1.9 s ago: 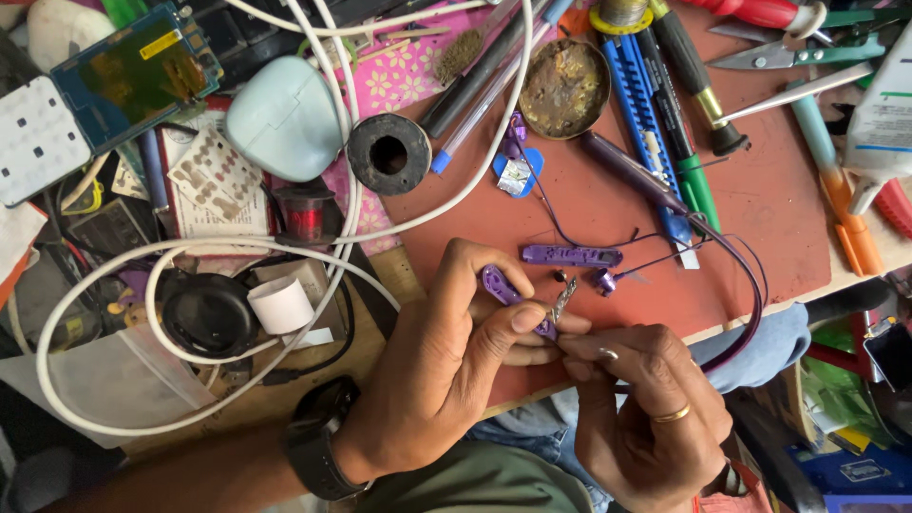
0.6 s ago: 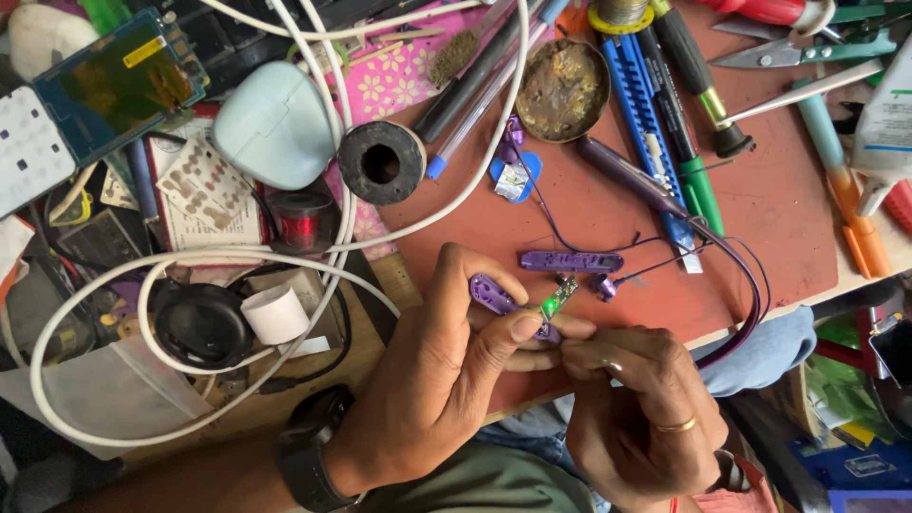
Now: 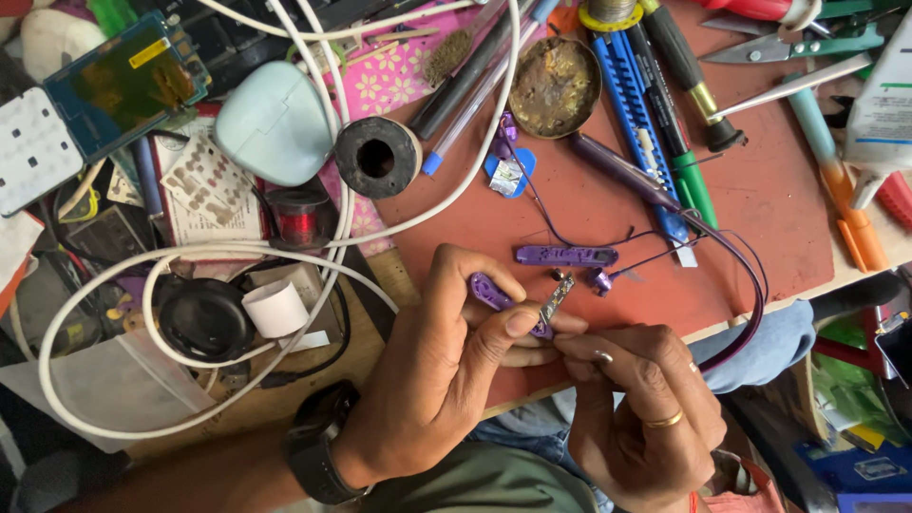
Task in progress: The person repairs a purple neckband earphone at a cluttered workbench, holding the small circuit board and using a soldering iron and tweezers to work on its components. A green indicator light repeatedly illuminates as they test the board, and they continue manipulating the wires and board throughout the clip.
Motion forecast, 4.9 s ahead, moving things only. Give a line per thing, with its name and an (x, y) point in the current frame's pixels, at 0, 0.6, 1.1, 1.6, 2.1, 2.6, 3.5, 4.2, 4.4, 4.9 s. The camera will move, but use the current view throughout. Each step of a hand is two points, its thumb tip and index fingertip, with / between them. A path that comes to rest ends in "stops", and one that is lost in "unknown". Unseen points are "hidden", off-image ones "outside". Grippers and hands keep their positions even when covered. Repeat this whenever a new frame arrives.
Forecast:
right hand: (588, 341)/(595, 336) (586, 343)/(594, 337) (586, 342)/(593, 338) (590, 347)/(596, 338) (585, 341)/(587, 337) (590, 339)/(591, 333) (591, 351)/(588, 330) (595, 359)/(595, 344) (605, 346)/(595, 338) (593, 348)/(591, 337)

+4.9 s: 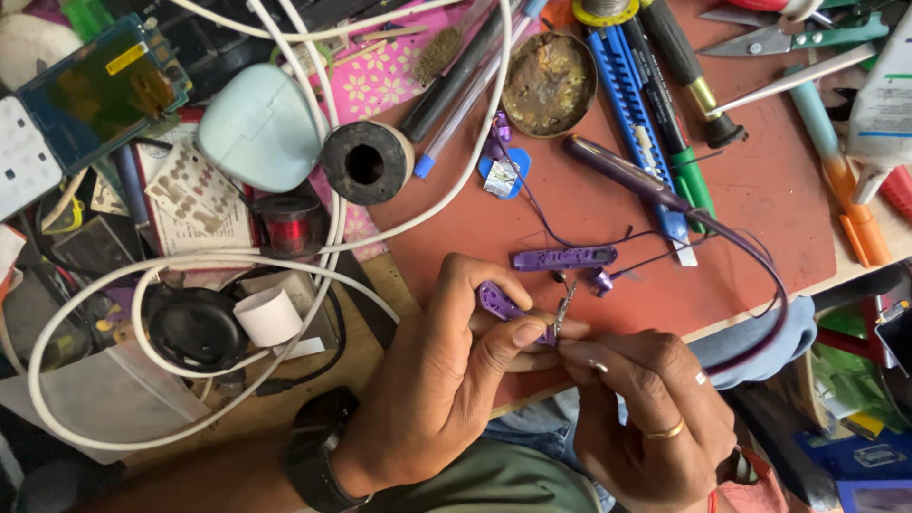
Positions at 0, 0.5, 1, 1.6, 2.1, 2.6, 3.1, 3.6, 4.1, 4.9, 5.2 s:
purple neckband earphone with exposed circuit board: (500, 304) (496, 300) (496, 296) (501, 303) (495, 306) (502, 308) (486, 315) stops
open metal safety pin: (597, 366) (605, 367) (609, 372) (603, 370) (592, 375) (593, 372) (594, 374) (597, 379) (591, 378) (601, 385) (605, 386)
left hand: (532, 314)/(519, 305) (524, 312)/(511, 304) (525, 311)/(519, 307) (533, 320)/(522, 309) (533, 320)/(513, 301) (531, 324)/(512, 302) (519, 331)/(496, 313) (519, 329)/(500, 316) (519, 334)/(497, 323) (508, 328)/(493, 312) (509, 332)/(496, 319)
right hand: (592, 346)/(590, 336) (582, 344)/(593, 341) (578, 344)/(593, 346) (586, 342)/(595, 341) (596, 351)/(586, 337) (591, 353)/(585, 338) (578, 357)/(597, 350) (566, 358)/(593, 360) (571, 354)/(593, 355) (577, 356)/(598, 351) (574, 361)/(599, 356)

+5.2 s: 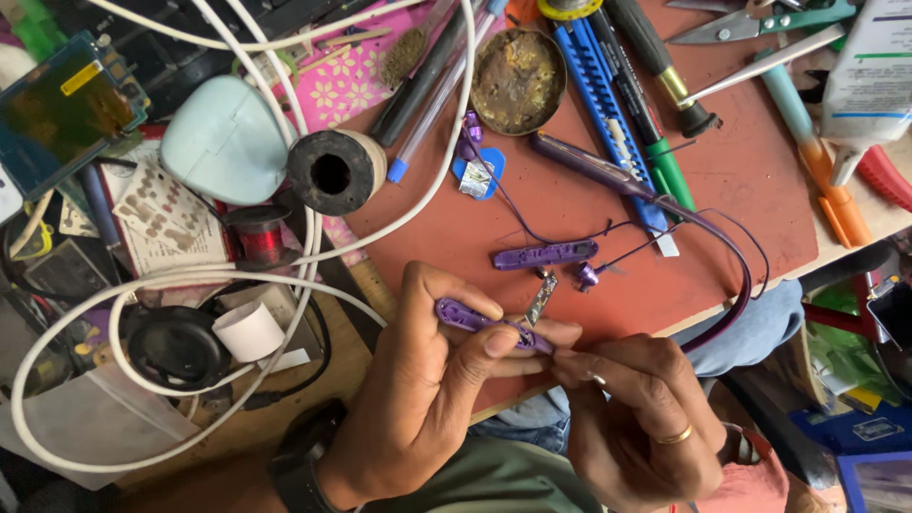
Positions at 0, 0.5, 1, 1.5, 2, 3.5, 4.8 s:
purple neckband earphone with exposed circuit board: (467, 318) (464, 311) (461, 315) (458, 316) (460, 313) (460, 315) (468, 299)
open metal safety pin: (597, 379) (596, 373) (584, 373) (583, 380) (573, 375) (546, 348) (641, 361)
left hand: (498, 331)/(485, 318) (496, 320)/(488, 316) (489, 330)/(476, 313) (495, 330)/(480, 316) (496, 328)/(480, 313) (494, 329)/(475, 315) (499, 308)/(483, 303)
right hand: (567, 355)/(589, 349) (557, 350)/(577, 345) (550, 356)/(573, 341) (562, 357)/(575, 340) (563, 351)/(568, 336) (579, 376)/(577, 361) (653, 342)/(662, 327)

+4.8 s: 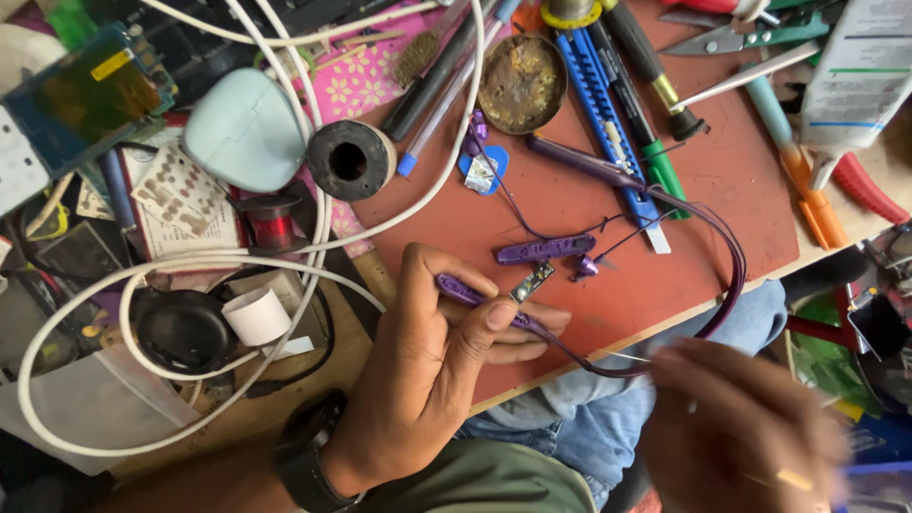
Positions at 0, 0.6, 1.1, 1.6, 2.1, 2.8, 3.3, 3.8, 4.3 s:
purple neckband earphone with exposed circuit board: (467, 295) (474, 298) (476, 302) (475, 301) (480, 311) (483, 312) (505, 336) stops
open metal safety pin: (633, 359) (569, 352) (551, 351) (547, 349) (572, 347) (607, 344) (598, 329) (571, 364) (553, 403)
left hand: (497, 303)/(482, 300) (504, 318)/(500, 296) (505, 322)/(498, 304) (506, 321)/(496, 308) (510, 326)/(498, 310) (505, 326)/(502, 306) (522, 347)/(522, 322) (526, 350)/(525, 320) (519, 348)/(531, 323)
right hand: (644, 341)/(654, 325) (581, 364)/(603, 350) (558, 372)/(578, 355) (546, 358)/(580, 357) (550, 364)/(572, 352) (634, 359)/(669, 363) (636, 356)/(649, 331) (600, 404)/(596, 364) (574, 389)/(579, 349)

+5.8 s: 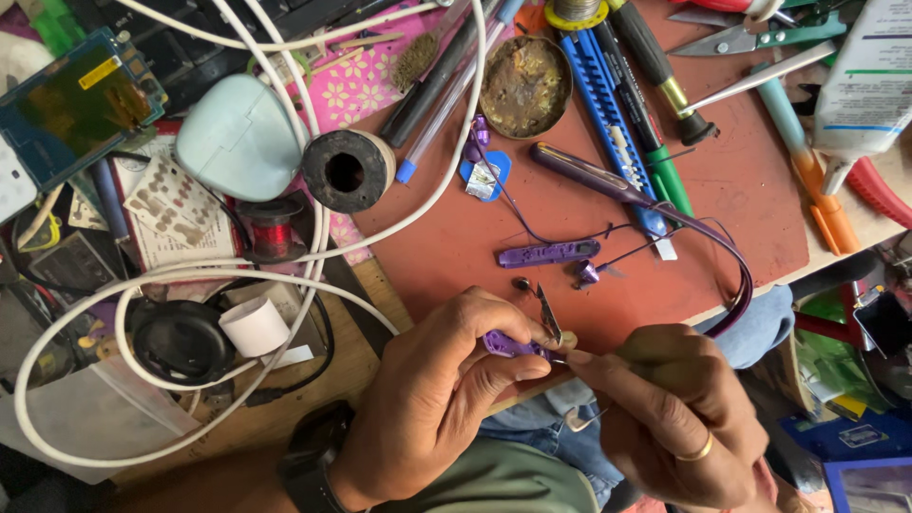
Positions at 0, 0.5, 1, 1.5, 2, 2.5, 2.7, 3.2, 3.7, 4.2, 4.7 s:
open metal safety pin: (581, 418) (557, 419) (537, 408) (580, 382) (571, 395) (561, 388) (567, 386) (564, 391) (561, 396) (587, 403) (551, 420)
left hand: (533, 360)/(533, 335) (533, 359)/(532, 336) (528, 350)/(523, 334) (527, 356)/(526, 337) (522, 360)/(532, 334) (522, 353)/(523, 327) (523, 356)/(526, 325) (515, 344)/(526, 321) (533, 348)/(527, 326) (524, 355)/(527, 331) (521, 357)/(534, 335)
right hand: (606, 370)/(595, 350) (606, 443)/(580, 357) (577, 387)/(566, 353) (564, 367)/(582, 350) (586, 382)/(572, 346) (615, 381)/(580, 348) (615, 380)/(566, 350) (583, 424)/(551, 333) (583, 367)/(573, 336) (583, 367)/(598, 340) (601, 420)/(570, 359)

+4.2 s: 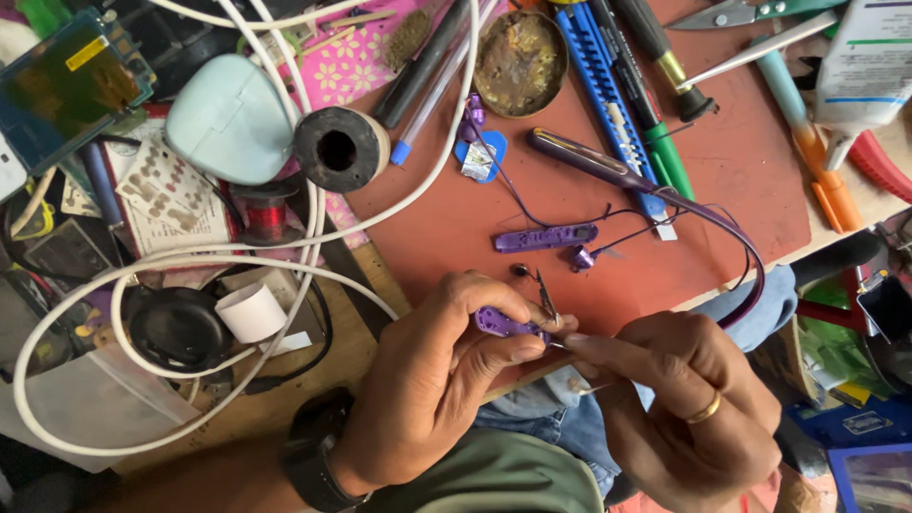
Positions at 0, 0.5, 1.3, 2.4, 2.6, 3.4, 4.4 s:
purple neckband earphone with exposed circuit board: (504, 323) (507, 328) (513, 323) (512, 338) (517, 345) (528, 342) (517, 350)
open metal safety pin: (589, 388) (552, 405) (541, 381) (569, 420) (553, 416) (528, 388) (552, 394)
left hand: (524, 340)/(527, 316) (521, 343)/(534, 320) (529, 334)/(527, 315) (532, 350)/(531, 318) (541, 361)/(540, 327) (532, 344)/(549, 323) (543, 360)/(535, 330)
right hand: (584, 352)/(598, 324) (602, 405)/(570, 343) (582, 361)/(570, 334) (610, 380)/(590, 350) (597, 392)/(588, 364) (604, 402)/(570, 349) (572, 382)/(573, 349)

